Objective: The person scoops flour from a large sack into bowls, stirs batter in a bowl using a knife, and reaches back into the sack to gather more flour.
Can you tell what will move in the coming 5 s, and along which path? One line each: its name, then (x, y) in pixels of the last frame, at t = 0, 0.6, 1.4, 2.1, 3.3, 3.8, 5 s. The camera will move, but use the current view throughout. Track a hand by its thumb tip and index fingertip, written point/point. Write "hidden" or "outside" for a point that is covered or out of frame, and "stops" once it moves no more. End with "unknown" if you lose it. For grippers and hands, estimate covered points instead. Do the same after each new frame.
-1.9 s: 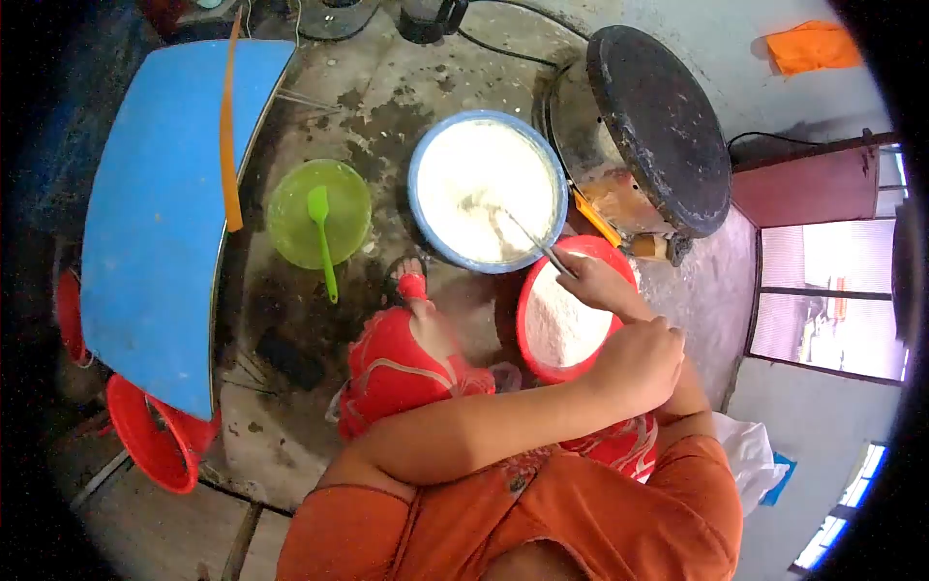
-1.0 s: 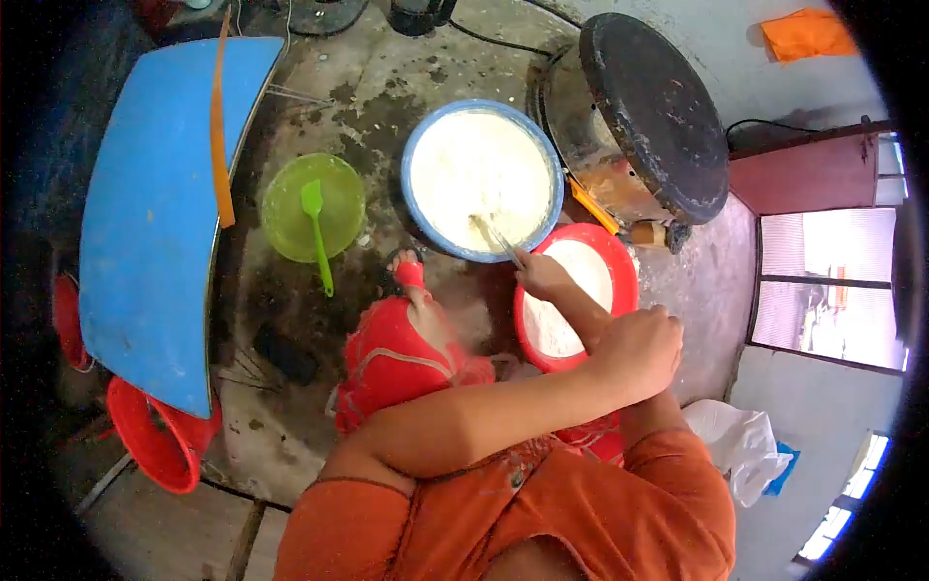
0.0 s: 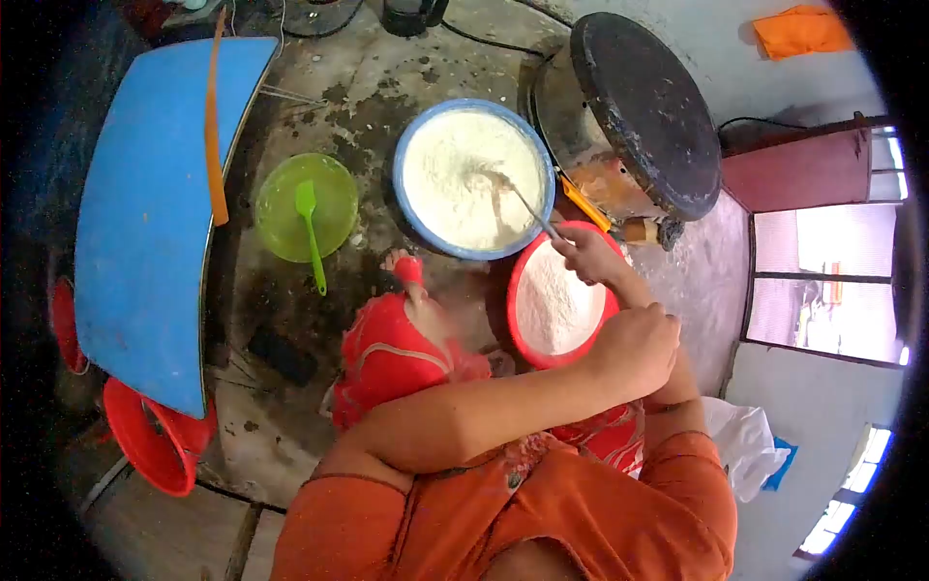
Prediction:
long metal stirring utensil: (528, 208) (523, 198) (520, 167) (510, 175) (456, 213) (469, 232) (500, 206)
left hand: (674, 341)/(660, 337) (666, 340)/(653, 334) (651, 333)/(642, 310) (653, 325)/(642, 309) (657, 332)/(644, 326) (658, 343)/(644, 339) (661, 333)/(649, 326)
right hand: (554, 245)/(552, 234) (538, 221)/(542, 217) (557, 186)/(558, 178) (535, 193)/(533, 182) (468, 235)/(468, 220) (495, 261)/(488, 233) (528, 245)/(522, 221)

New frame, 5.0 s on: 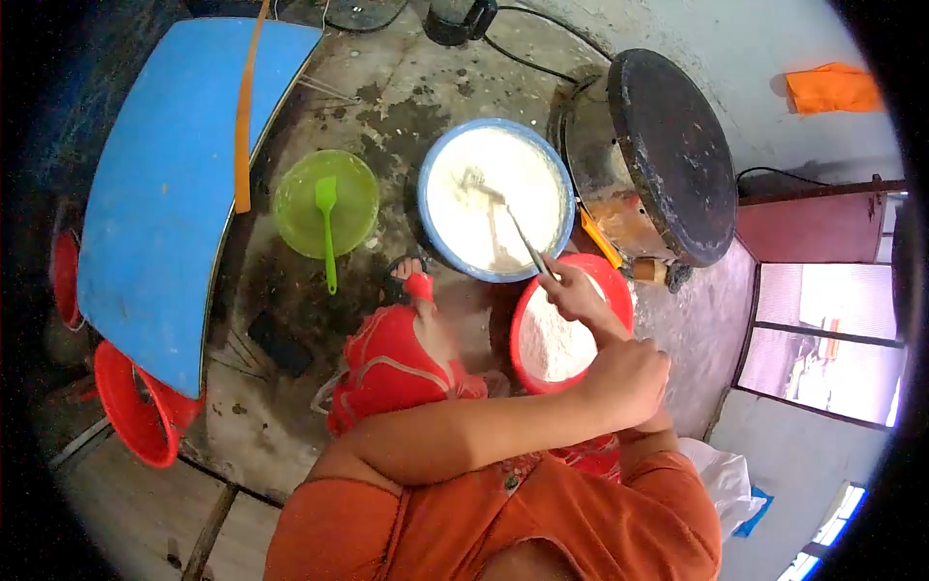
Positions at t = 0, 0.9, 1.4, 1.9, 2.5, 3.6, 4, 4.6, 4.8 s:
long metal stirring utensil: (521, 234) (509, 268) (548, 244) (535, 216) (536, 201) (568, 206) (536, 206) (542, 187) (534, 192)
right hand: (543, 276)/(540, 252) (536, 306)/(531, 288) (579, 277)/(579, 282) (556, 240)/(565, 240) (553, 219)/(561, 222) (604, 224)/(612, 222) (553, 219)/(554, 214) (560, 204)/(562, 202) (552, 209)/(553, 205)

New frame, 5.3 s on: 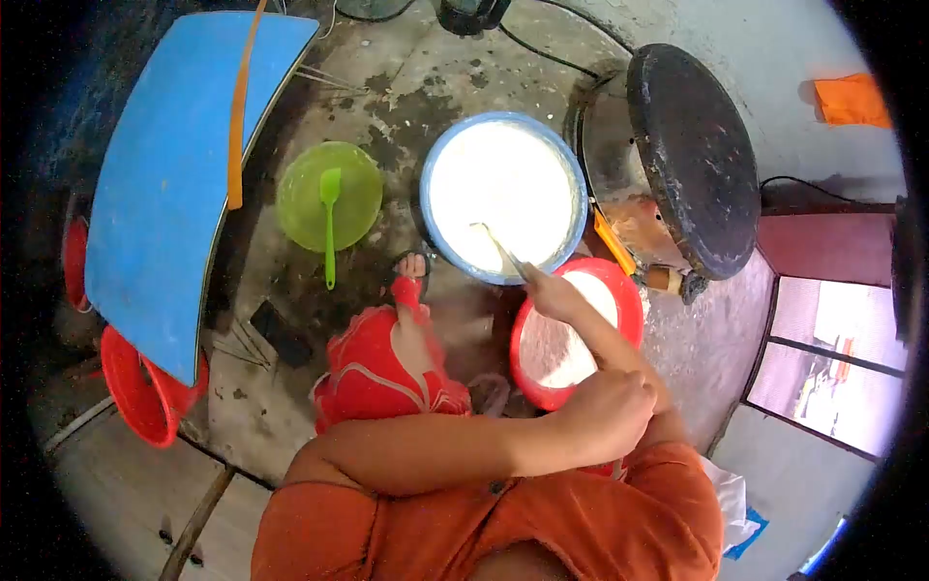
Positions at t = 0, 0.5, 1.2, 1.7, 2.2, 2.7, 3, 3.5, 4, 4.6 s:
long metal stirring utensil: (505, 253) (532, 239) (546, 256) (534, 228) (488, 240) (510, 259) (511, 233) (522, 274) (505, 277) (505, 277)
left hand: (643, 415)/(635, 402) (644, 412)/(635, 400) (645, 415)/(635, 407) (650, 417)/(641, 406) (651, 410)/(640, 401) (646, 413)/(638, 402) (649, 410)/(638, 400) (656, 410)/(641, 399) (678, 400)/(668, 388) (631, 376)/(642, 362)
right hand: (531, 288)/(527, 260) (552, 285)/(552, 259) (569, 304)/(568, 281) (545, 271)/(545, 257) (496, 270)/(499, 250) (538, 301)/(533, 283) (518, 268)/(523, 249) (519, 323)/(534, 294) (578, 448)/(592, 425) (664, 534)/(672, 534)

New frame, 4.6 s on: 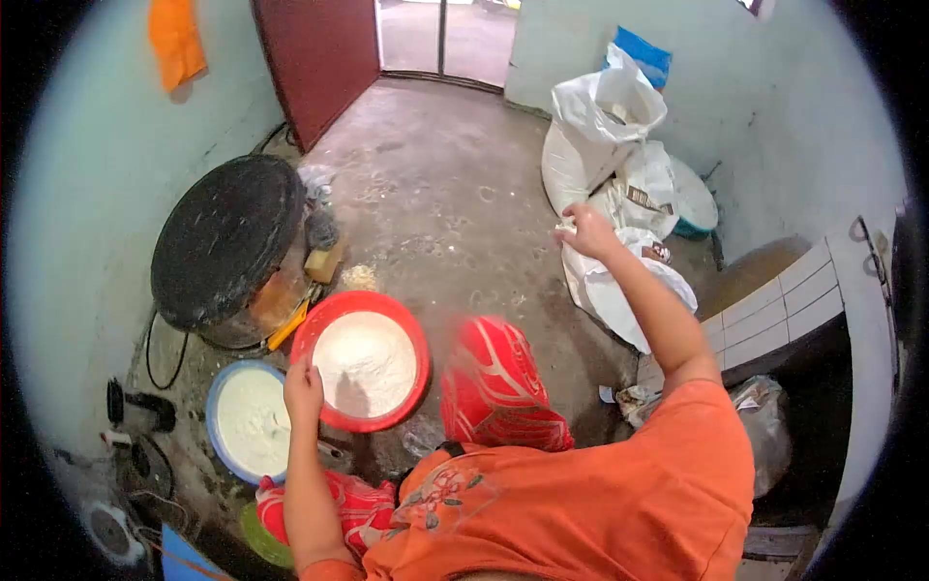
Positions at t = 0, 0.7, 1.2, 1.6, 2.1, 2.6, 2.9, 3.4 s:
small metal flour scoop: (617, 115) (617, 115) (617, 115) (608, 115) (598, 115) (590, 115) (595, 115) (603, 119)
left hand: (314, 367)/(306, 354) (371, 373)/(367, 364) (388, 371)/(387, 365) (400, 366)/(397, 361) (408, 350)/(408, 348) (404, 344)/(405, 343) (406, 323)/(405, 323) (396, 319)/(397, 320)
right hand: (560, 233)/(569, 214) (620, 133)/(622, 115) (613, 134)/(609, 129) (618, 140)/(617, 138) (582, 110)/(585, 109) (595, 111)/(598, 113) stops

